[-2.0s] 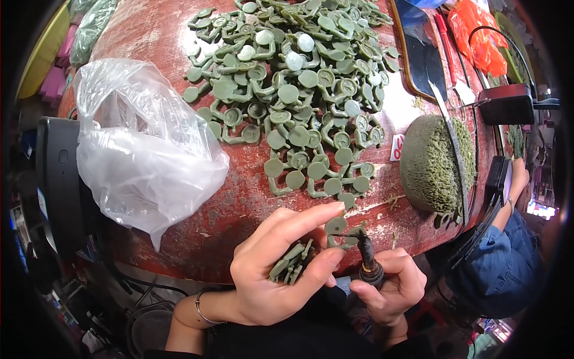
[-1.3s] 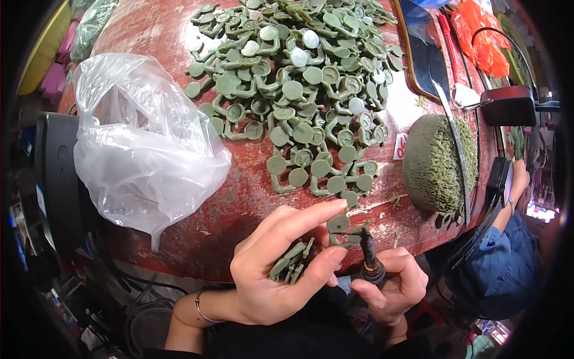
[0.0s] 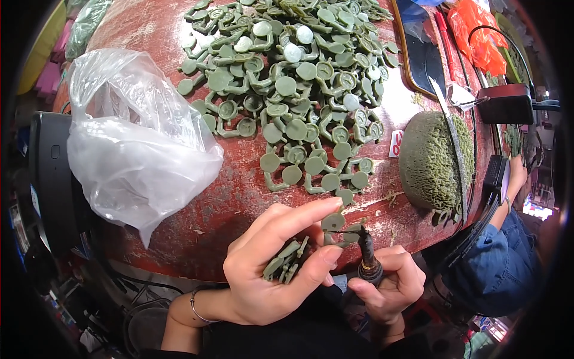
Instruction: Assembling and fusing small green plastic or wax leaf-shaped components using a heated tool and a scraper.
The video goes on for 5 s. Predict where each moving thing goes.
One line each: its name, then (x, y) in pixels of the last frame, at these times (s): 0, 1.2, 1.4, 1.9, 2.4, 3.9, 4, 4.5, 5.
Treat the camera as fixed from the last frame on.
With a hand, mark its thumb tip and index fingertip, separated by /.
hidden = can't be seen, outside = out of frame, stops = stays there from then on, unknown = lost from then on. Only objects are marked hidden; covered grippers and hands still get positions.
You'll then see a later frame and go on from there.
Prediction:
black soldering iron: (369, 261) (402, 250) (400, 248) (414, 230) (405, 236) (405, 237) (396, 225) (392, 194) (386, 185)
handful of green wax pieces: hidden (266, 248) (264, 246) (263, 248) (263, 267) (276, 270) (283, 272) hidden hidden
green two-disc wax piece: hidden (321, 248) (317, 246) (316, 242) (313, 263) (321, 251) (322, 250) hidden hidden
right hand: (336, 280)/(371, 265) (382, 271)/(392, 258) (378, 268)/(389, 258) (358, 250)/(373, 229) (353, 240)/(367, 216) (357, 239)/(377, 210) (353, 229)/(370, 197) (348, 215)/(358, 197) (351, 213)/(368, 192)

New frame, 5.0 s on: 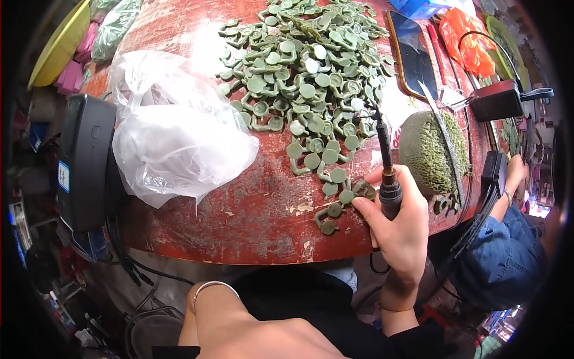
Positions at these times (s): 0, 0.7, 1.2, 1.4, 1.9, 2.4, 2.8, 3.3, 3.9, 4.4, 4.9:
black soldering iron: (388, 173) (428, 197) (437, 221) (436, 224) (437, 233) (433, 242) (414, 210) (357, 181) (366, 172) (366, 174) (361, 173)
handful of green wax pieces: hidden (266, 358) (294, 260) (293, 254) (273, 233) (295, 243) (252, 216) (265, 217) (316, 195) (314, 197) (271, 263)
green two-disc wax piece: (363, 191) (383, 232) (374, 241) (372, 239) (367, 236) (366, 237) (301, 217) hidden hidden hidden hidden
green two-disc wax piece: hidden hidden hidden hidden hidden hidden hidden hidden (338, 182) (339, 188) (332, 244)
right hand: (360, 199)/(374, 181) (390, 228)/(387, 220) (378, 253)/(376, 228) (375, 248)/(377, 224) (366, 245)/(382, 222) (359, 244)/(380, 223) (368, 214)/(370, 190) (337, 201)/(355, 177) (347, 196)/(364, 174) (351, 197)/(367, 175) (344, 200)/(363, 177)

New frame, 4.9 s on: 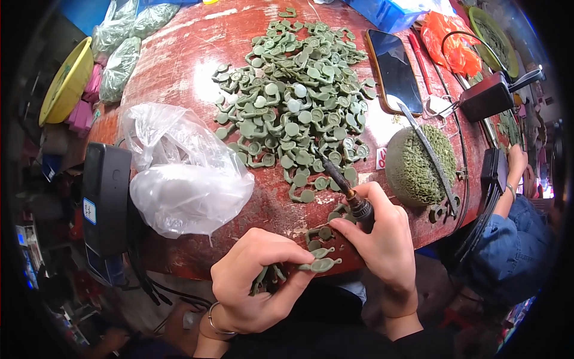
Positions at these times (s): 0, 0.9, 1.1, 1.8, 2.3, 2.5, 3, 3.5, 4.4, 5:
black soldering iron: (352, 195) (386, 191) (394, 193) (381, 207) (356, 207) (372, 205) (357, 166) (418, 238) (407, 252) (405, 270)
handful of green wax pieces: (268, 278) (319, 238) (317, 246) (309, 270) (263, 254) (278, 242) (275, 253) (272, 265) (275, 257) (282, 260)
green two-disc wax piece: hidden hidden hidden (339, 222) (337, 220) (336, 222) (328, 236) (318, 254) hidden hidden
green two-disc wax piece: hidden hidden hidden hidden hidden hidden (326, 184) (364, 246) (343, 249) (342, 261)
left hand: (309, 264)/(304, 251) (343, 231)/(343, 211) (344, 231)/(345, 208) (318, 279)/(311, 263) (281, 256)/(289, 244) (320, 241)/(309, 236) (332, 234)/(330, 216) (312, 262)/(315, 246) (274, 266)/(295, 252) (321, 260)/(318, 245)
right hand: (337, 220)/(354, 197) (361, 212)/(366, 202) (369, 214)/(372, 205) (358, 225)/(363, 215) (341, 228)/(356, 211) (350, 221)/(362, 200) (347, 187)/(360, 171) (361, 246)/(364, 240) (344, 262)/(358, 244) (339, 270)/(356, 250)

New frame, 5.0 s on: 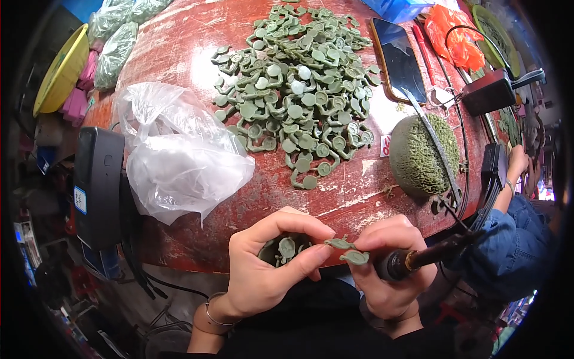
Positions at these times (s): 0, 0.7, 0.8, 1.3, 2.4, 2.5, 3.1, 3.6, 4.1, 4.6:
black soldering iron: (413, 260) (382, 240) (378, 243) (360, 253) (357, 255) (357, 255) (374, 256) (356, 179) (350, 168) (333, 170)
handful of green wax pieces: (284, 250) (269, 241) (257, 240) (250, 238) (250, 235) (250, 235) (251, 233) (255, 235) (288, 198) (302, 195)
green two-disc wax piece: (347, 250) (319, 251) (305, 250) (295, 254) (294, 253) (294, 252) (294, 249) (278, 247) hidden hidden
left hand: (325, 250)/(322, 234) (302, 237)/(308, 220) (290, 236)/(291, 224) (280, 232)/(287, 228) (282, 228)/(289, 225) (282, 228)/(289, 225) (281, 226)/(287, 223) (263, 239)/(287, 221) (308, 193)/(296, 174) (308, 194)/(298, 177)
right hand: (344, 261)/(362, 239) (342, 267)/(361, 232) (340, 274)/(362, 235) (337, 281)/(362, 251) (334, 279)/(360, 251) (335, 280)/(361, 251) (344, 283)/(363, 252) (335, 211)/(344, 180) (338, 193)/(347, 163) (334, 196)/(343, 171)

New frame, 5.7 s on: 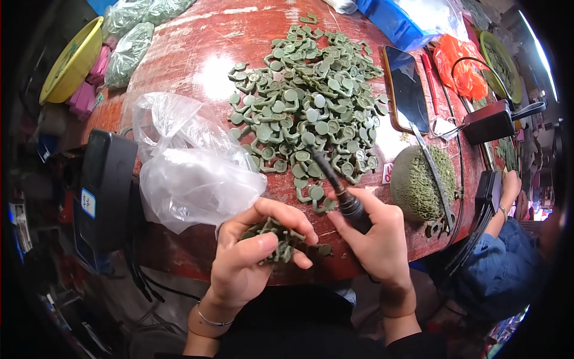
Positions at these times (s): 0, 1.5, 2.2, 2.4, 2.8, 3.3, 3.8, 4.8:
black soldering iron: (343, 195) (383, 186) (418, 219) (420, 249) (403, 276) (397, 280) (325, 195) (334, 171)
handful of green wax pieces: (274, 242) (278, 275) (259, 259) (275, 257) (288, 253) (291, 252) (272, 258) (304, 228)
green two-disc wax piece: hidden (318, 252) (300, 255) (303, 253) hidden hidden hidden hidden
green two-disc wax piece: hidden (354, 198) (356, 243) (345, 250) (335, 254) (326, 256) hidden hidden
left hand: (282, 233)/(291, 220) (302, 257)/(305, 244) (294, 263)/(294, 246) (274, 254)/(291, 241) (321, 255)/(326, 237) (317, 255)/(328, 244) (263, 239)/(279, 241) (307, 230)/(299, 217)
right hand: (334, 215)/(342, 197) (365, 208)/(371, 196) (364, 245)/(363, 234) (357, 256)/(361, 244) (340, 267)/(351, 251) (327, 280)/(340, 262) (315, 221)/(322, 191) (333, 199)/(338, 171)

